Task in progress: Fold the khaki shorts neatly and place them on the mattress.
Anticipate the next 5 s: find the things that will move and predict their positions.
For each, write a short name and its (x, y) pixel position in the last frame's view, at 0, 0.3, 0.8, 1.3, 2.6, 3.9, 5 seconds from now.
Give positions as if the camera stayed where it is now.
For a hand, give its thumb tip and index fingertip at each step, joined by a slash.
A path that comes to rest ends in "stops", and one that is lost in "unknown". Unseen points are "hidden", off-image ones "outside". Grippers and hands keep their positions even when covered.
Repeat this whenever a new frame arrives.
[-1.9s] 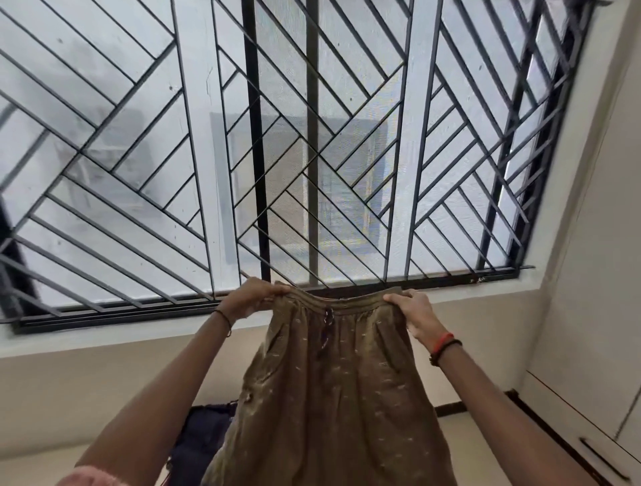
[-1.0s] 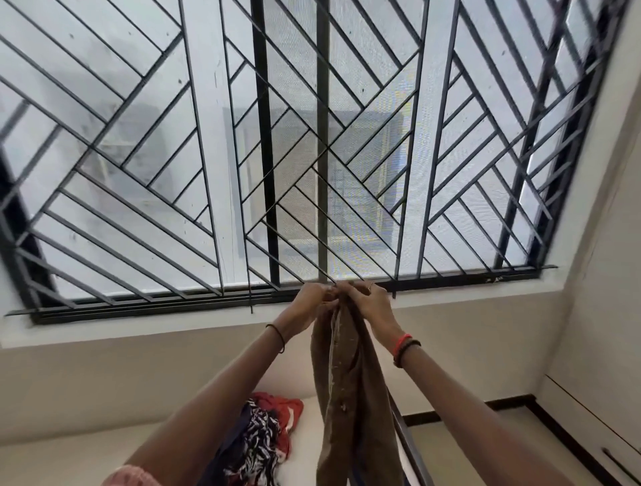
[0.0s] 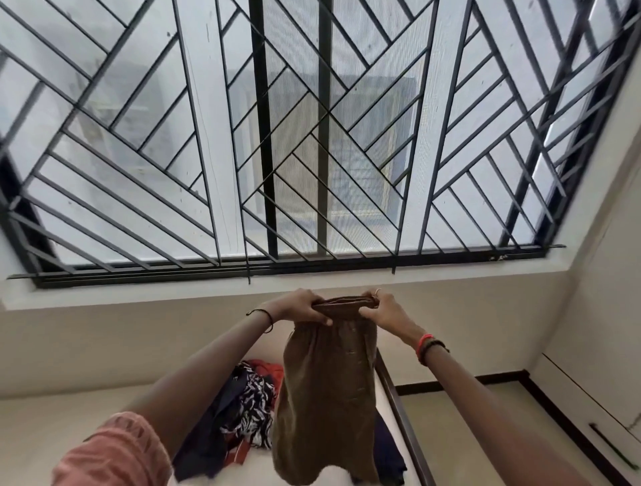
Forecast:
khaki shorts: (327, 391) (305, 403) (305, 448) (300, 388) outside outside outside
left hand: (332, 325)/(325, 318) (323, 348)/(319, 338) (297, 393)/(298, 382) (292, 375)/(288, 352) outside outside outside
right hand: (359, 318)/(357, 306) (345, 352)/(350, 334) (327, 387)/(326, 377) (323, 365)/(321, 365) outside outside outside

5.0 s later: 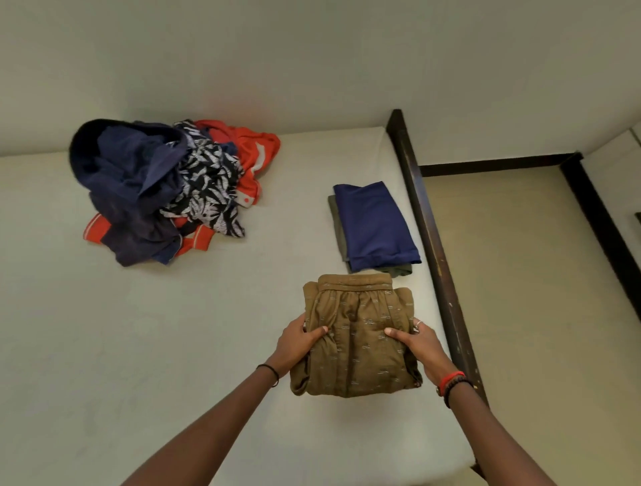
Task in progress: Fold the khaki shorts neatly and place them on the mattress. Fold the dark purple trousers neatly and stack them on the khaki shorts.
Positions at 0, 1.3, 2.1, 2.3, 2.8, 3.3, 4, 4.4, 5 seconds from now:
khaki shorts: (357, 339) (385, 331) hidden hidden hidden hidden hidden hidden hidden
dark purple trousers: (130, 182) (130, 182) (127, 168) (119, 168) (61, 145) outside hidden hidden hidden
left hand: (333, 324)/(326, 316) (243, 267)/(243, 266) (143, 182)/(147, 182) (126, 168)/(134, 174) (65, 114)/(57, 149) outside unknown
right hand: (390, 327)/(398, 320) (376, 282)/(381, 271) (181, 180)/(150, 160) (151, 171)/(155, 161) (63, 135)/(84, 142) outside unknown

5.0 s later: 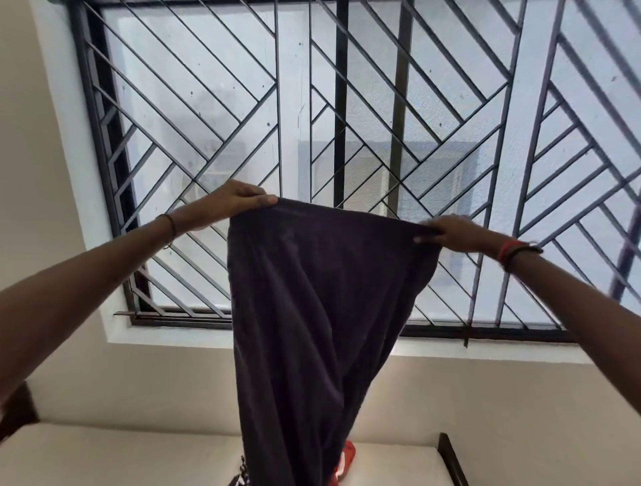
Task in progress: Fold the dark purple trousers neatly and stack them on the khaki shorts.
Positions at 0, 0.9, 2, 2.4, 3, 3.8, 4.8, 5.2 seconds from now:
dark purple trousers: (319, 321) (365, 345) (367, 368) (362, 376) (369, 369) (366, 348) (368, 361) (369, 371)
left hand: (278, 205)/(269, 220) (295, 233)/(290, 230) (289, 238)/(289, 243) (284, 244)/(296, 251) (288, 274)/(283, 274) (277, 230)/(284, 229) (358, 230)/(347, 226) (365, 227)/(370, 237)
right hand: (415, 238)/(417, 235) (461, 241)/(471, 232) (444, 272)/(471, 270) (459, 289)/(446, 287) (456, 258)/(457, 254) (465, 238)/(459, 228) (376, 233)/(378, 244) (360, 220)/(371, 242)

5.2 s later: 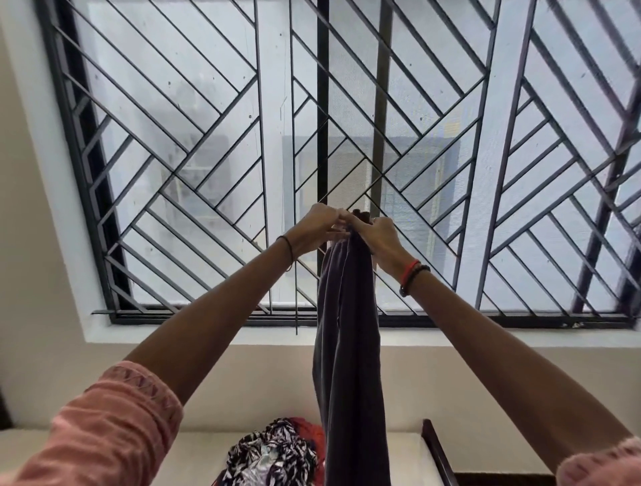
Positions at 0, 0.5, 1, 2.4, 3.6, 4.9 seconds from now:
dark purple trousers: (351, 356) (357, 350) (363, 349) (321, 298) (301, 376) (315, 431)
left hand: (346, 216)/(351, 226) (363, 241)/(371, 207) (381, 226)/(373, 224) (336, 143)/(322, 140) (219, 241)/(203, 241) (341, 367)/(334, 355)
right hand: (341, 209)/(352, 231) (366, 214)/(371, 211) (384, 208)/(385, 209) (356, 367)/(359, 357) (391, 385)/(393, 386) (343, 387)/(345, 377)

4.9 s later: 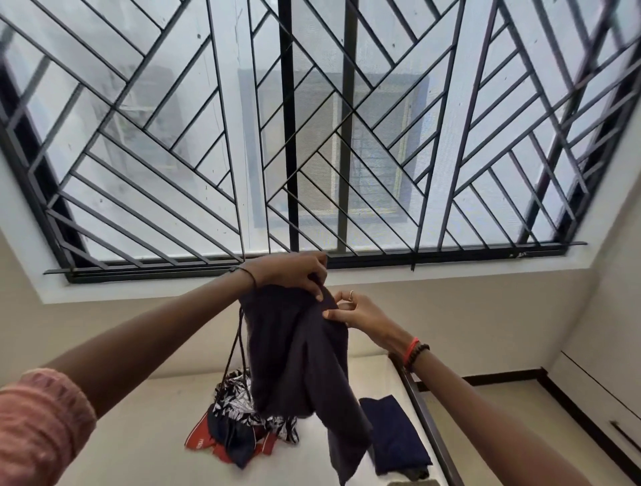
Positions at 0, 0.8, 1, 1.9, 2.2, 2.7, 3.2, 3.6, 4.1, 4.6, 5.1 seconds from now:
dark purple trousers: (301, 356) (317, 272) (311, 283) (287, 294) (291, 311) (290, 310) (299, 327) (319, 412) (341, 409) (328, 385) (318, 407)
left hand: (321, 299)/(314, 289) (303, 174)/(297, 172) (285, 175)/(280, 173) (228, 219)/(225, 219) (217, 231)/(213, 232) (215, 244)/(211, 244) (207, 285)/(204, 282) (228, 300)/(228, 303) (306, 326)/(307, 308) (316, 327)/(302, 301) (304, 329)/(295, 307)
right hand: (324, 316)/(326, 307) (346, 369)/(350, 355) (360, 368)/(359, 364) (409, 359)/(411, 347) (410, 367)/(416, 356) (429, 348)/(431, 342) (454, 316)/(456, 313) (427, 299)/(436, 292) (367, 330)/(368, 327) (337, 324)/(326, 321) (320, 354)/(323, 321)

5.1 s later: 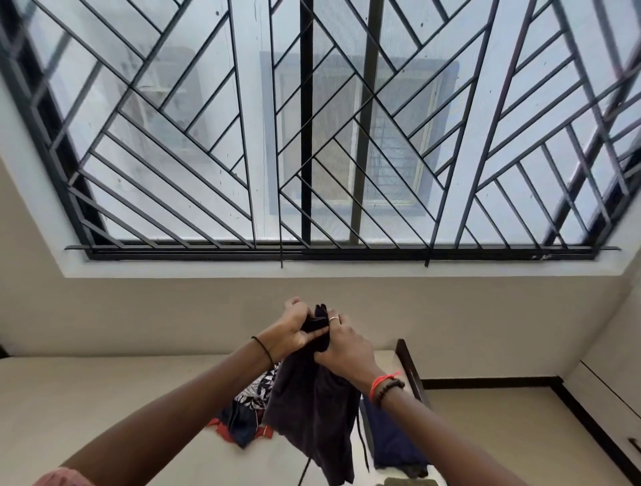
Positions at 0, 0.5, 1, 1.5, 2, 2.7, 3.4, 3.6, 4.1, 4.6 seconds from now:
dark purple trousers: (316, 401) (321, 390) (320, 418) (313, 427) (317, 452) (320, 373) outside outside outside outside
left hand: (307, 321)/(300, 298) (304, 294)/(292, 297) (322, 365)/(308, 335) (316, 386)/(309, 359) (302, 411)/(304, 394) (298, 395)/(313, 370) outside outside outside (303, 472)/(302, 458)
right hand: (321, 348)/(326, 314) (335, 342)/(320, 320) (327, 358)/(325, 331) (342, 396)/(333, 369) (333, 416)/(329, 397) (339, 392)/(327, 369) outside outside outside (327, 484)/(331, 475)

